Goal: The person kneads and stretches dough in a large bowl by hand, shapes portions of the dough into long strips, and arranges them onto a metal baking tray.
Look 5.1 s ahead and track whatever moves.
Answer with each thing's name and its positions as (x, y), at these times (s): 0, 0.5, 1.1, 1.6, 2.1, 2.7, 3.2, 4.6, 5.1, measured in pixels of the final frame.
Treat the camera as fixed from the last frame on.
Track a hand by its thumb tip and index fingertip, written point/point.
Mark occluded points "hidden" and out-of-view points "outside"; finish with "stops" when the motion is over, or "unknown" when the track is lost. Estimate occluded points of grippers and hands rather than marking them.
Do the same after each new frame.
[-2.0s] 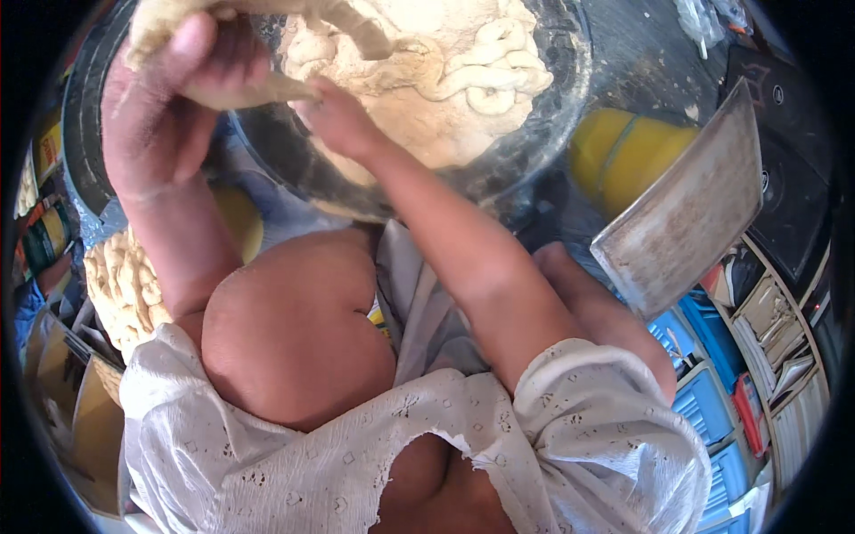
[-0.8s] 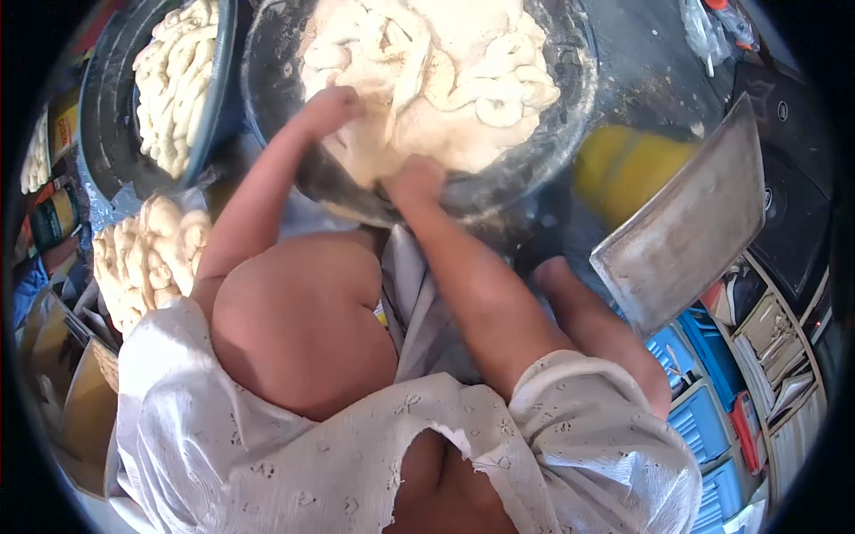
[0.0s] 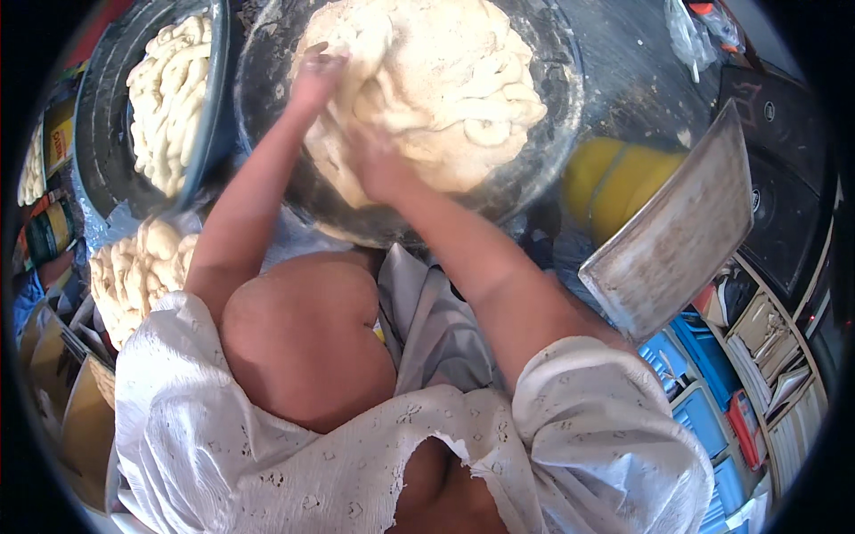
long dough strip: (363, 73) (385, 98) (371, 101) (379, 101) hidden (566, 451) (710, 437) (683, 337) (692, 308)
left hand: (346, 56)/(330, 49) (361, 93)/(364, 80) (350, 62)/(379, 71) (370, 102)/(373, 106) unknown
right hand: (355, 170)/(338, 142) (420, 126)/(422, 109) (380, 196)/(412, 184) (381, 103)/(400, 67) (440, 123)/(459, 102) unknown

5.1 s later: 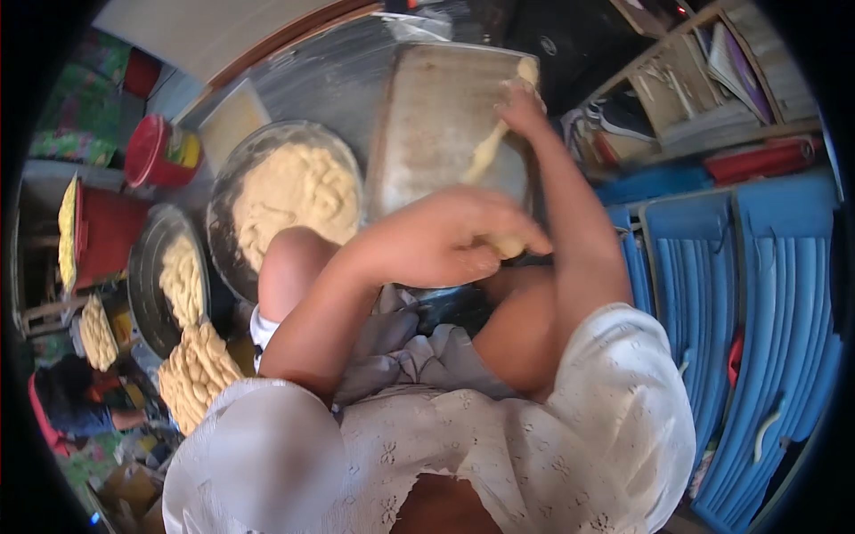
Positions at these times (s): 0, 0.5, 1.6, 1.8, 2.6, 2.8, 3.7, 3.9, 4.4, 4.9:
long dough strip: (484, 160) (487, 165) (581, 173) (583, 143) (490, 150) (490, 142) (514, 130) (514, 128) (511, 135) (506, 131)
left hand: (482, 253)/(527, 254) (488, 175)/(532, 119) (485, 235)/(481, 209) (394, 186)/(413, 169) (473, 134)/(448, 115) (472, 106)/(461, 95) (510, 152)/(496, 135) (524, 176)/(502, 148) (514, 212)/(493, 188) (445, 159)/(432, 148)
right hand: (501, 105)/(504, 87) (494, 198)/(467, 174) (732, 160)/(723, 91) (723, 221)/(732, 109) (491, 196)/(501, 180) (490, 183)/(502, 162) (542, 165)/(554, 157) (544, 161)/(555, 151) (518, 169)/(521, 167) (486, 162)/(496, 155)

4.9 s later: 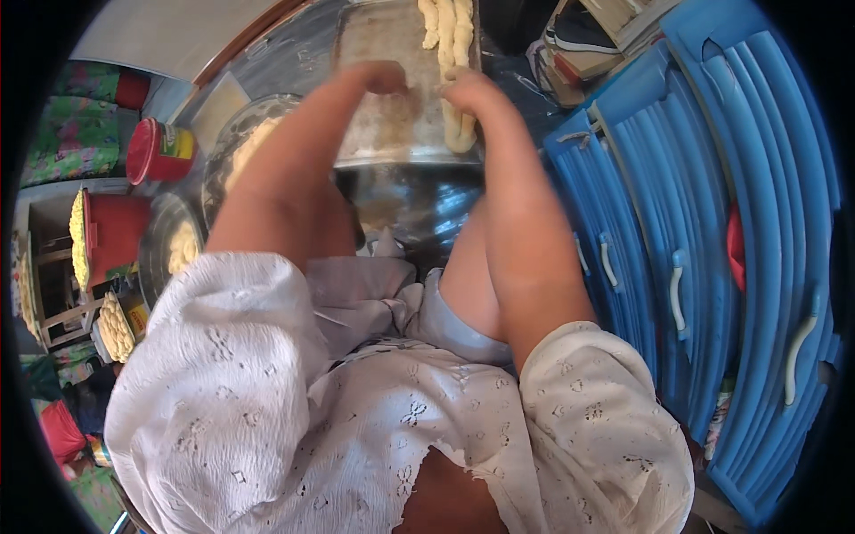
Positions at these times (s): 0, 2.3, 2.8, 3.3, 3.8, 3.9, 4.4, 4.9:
long dough strip: hidden (140, 188) (136, 203) (108, 145) (403, 117) (406, 122) (421, 119) (428, 104)
left hand: (406, 97)/(396, 92) (94, 213)/(96, 216) (117, 210)/(124, 171) unknown
right hand: (438, 90)/(452, 85) (227, 159)/(233, 153) (127, 226)/(141, 211) (276, 134)/(284, 124) (463, 97)/(451, 85) (455, 103)/(438, 90) (458, 175)/(445, 158) (450, 168)/(438, 152)

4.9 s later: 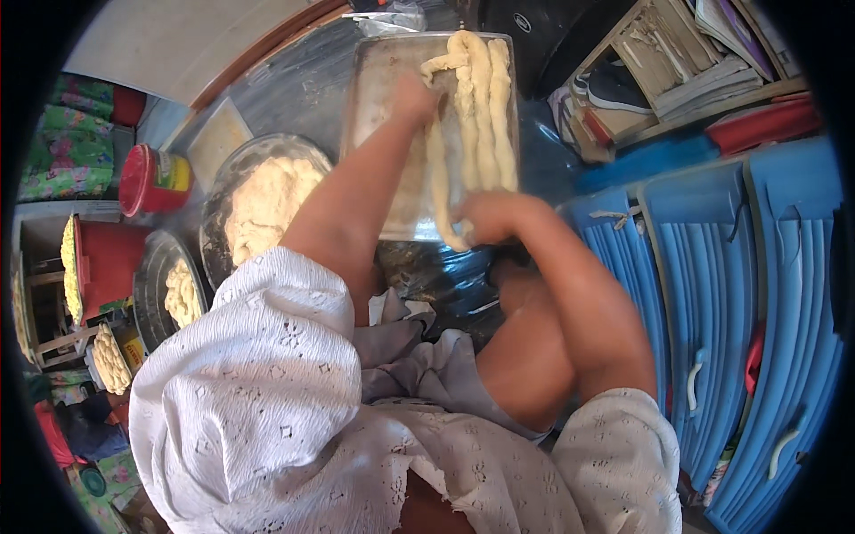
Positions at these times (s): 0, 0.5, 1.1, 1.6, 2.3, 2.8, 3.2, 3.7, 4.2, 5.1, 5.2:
long dough strip: (444, 167) (430, 159) (466, 154) (451, 137) stops
left hand: (445, 87)/(417, 72) (433, 43)/(423, 51) (467, 136)/(450, 117) (424, 129)/(416, 118) (252, 264)/(252, 261) (285, 247)/(278, 244) (183, 259)/(192, 257) (206, 253)/(219, 249) (251, 271)/(260, 268) (256, 278)/(251, 279) (277, 269)/(271, 273)
right hand: (472, 246)/(456, 224) (463, 241)/(447, 211) (492, 209)/(491, 183) (469, 193)/(473, 162) (254, 310)/(250, 298) (251, 272)/(249, 265) (225, 300)/(214, 273) (203, 224)/(197, 199) (442, 111)/(449, 98) (333, 139)/(344, 110) (241, 191)/(244, 157)

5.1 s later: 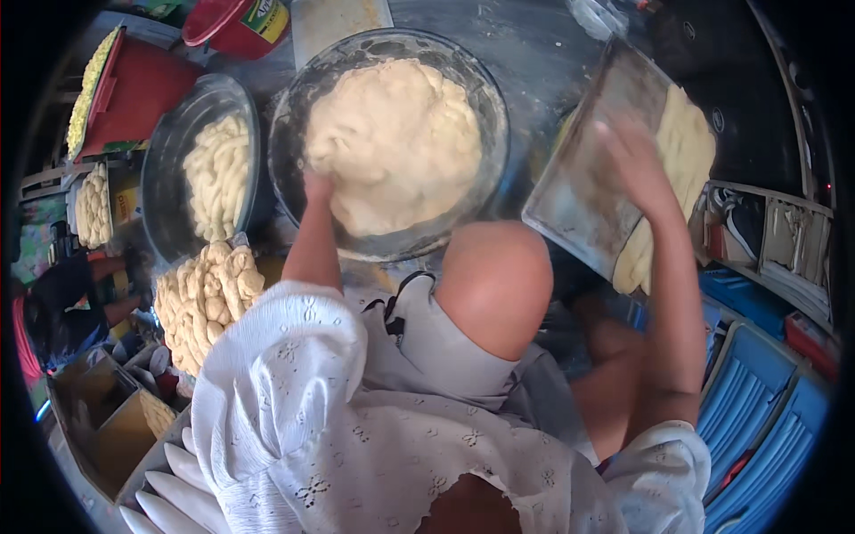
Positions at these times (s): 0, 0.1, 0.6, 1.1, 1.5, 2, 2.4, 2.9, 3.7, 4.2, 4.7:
long dough strip: hidden hidden (335, 152) (209, 163) (314, 114) (350, 80) (372, 73) (362, 77) (590, 89) (606, 218) (610, 226)
left hand: (341, 167)/(332, 164) (372, 170)/(360, 170) (308, 156)/(310, 147) (146, 238)/(152, 164) (377, 165)/(364, 139) (385, 130)/(377, 124) (392, 152)/(392, 136) (353, 107)/(358, 103) (414, 191)/(407, 180) (666, 117)/(660, 60) (678, 156)/(676, 129)
right hand: (604, 133)/(613, 107) (490, 103)/(506, 66) (411, 163)/(407, 130) (337, 144)/(343, 141) (315, 126)/(323, 109) (334, 83)/(352, 71) (359, 57)/(363, 44) (382, 30)/(390, 20) (717, 23)/(703, 6) (631, 243)/(630, 215) (638, 198)/(641, 176)

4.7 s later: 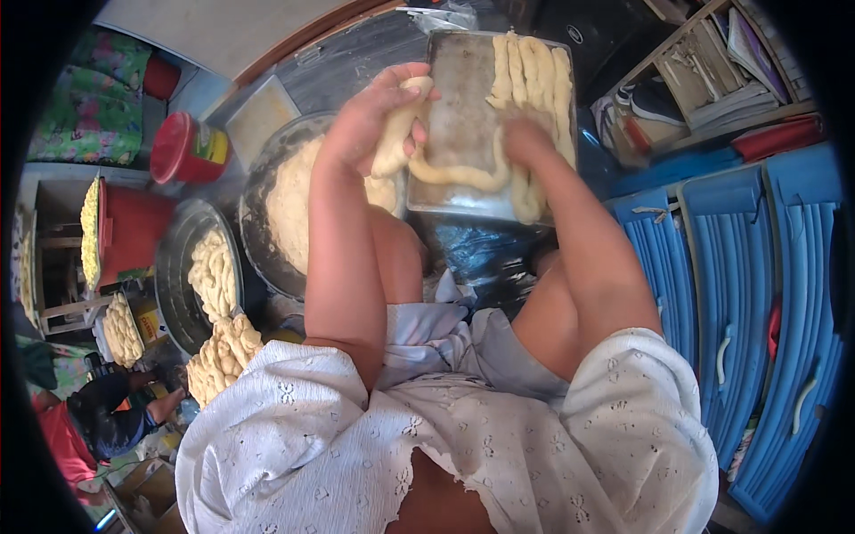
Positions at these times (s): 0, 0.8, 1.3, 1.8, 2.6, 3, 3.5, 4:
long dough strip: (434, 171) (457, 145) (466, 139) (466, 146) (499, 127) (471, 143) (500, 136) (500, 136)
left hand: (413, 86)/(422, 69) (495, 55)/(509, 33) (494, 45)/(485, 44) (480, 86)/(470, 81) (497, 142)/(494, 141) (464, 32)/(452, 38) (366, 103)/(367, 97) (313, 235)/(320, 233)
right hand: (504, 140)/(500, 122) (487, 206)/(474, 196) (489, 214)/(476, 201) (484, 193)/(479, 187) (545, 143)/(544, 131) (541, 156)/(542, 133) (526, 139)/(528, 115) (330, 251)/(329, 246)

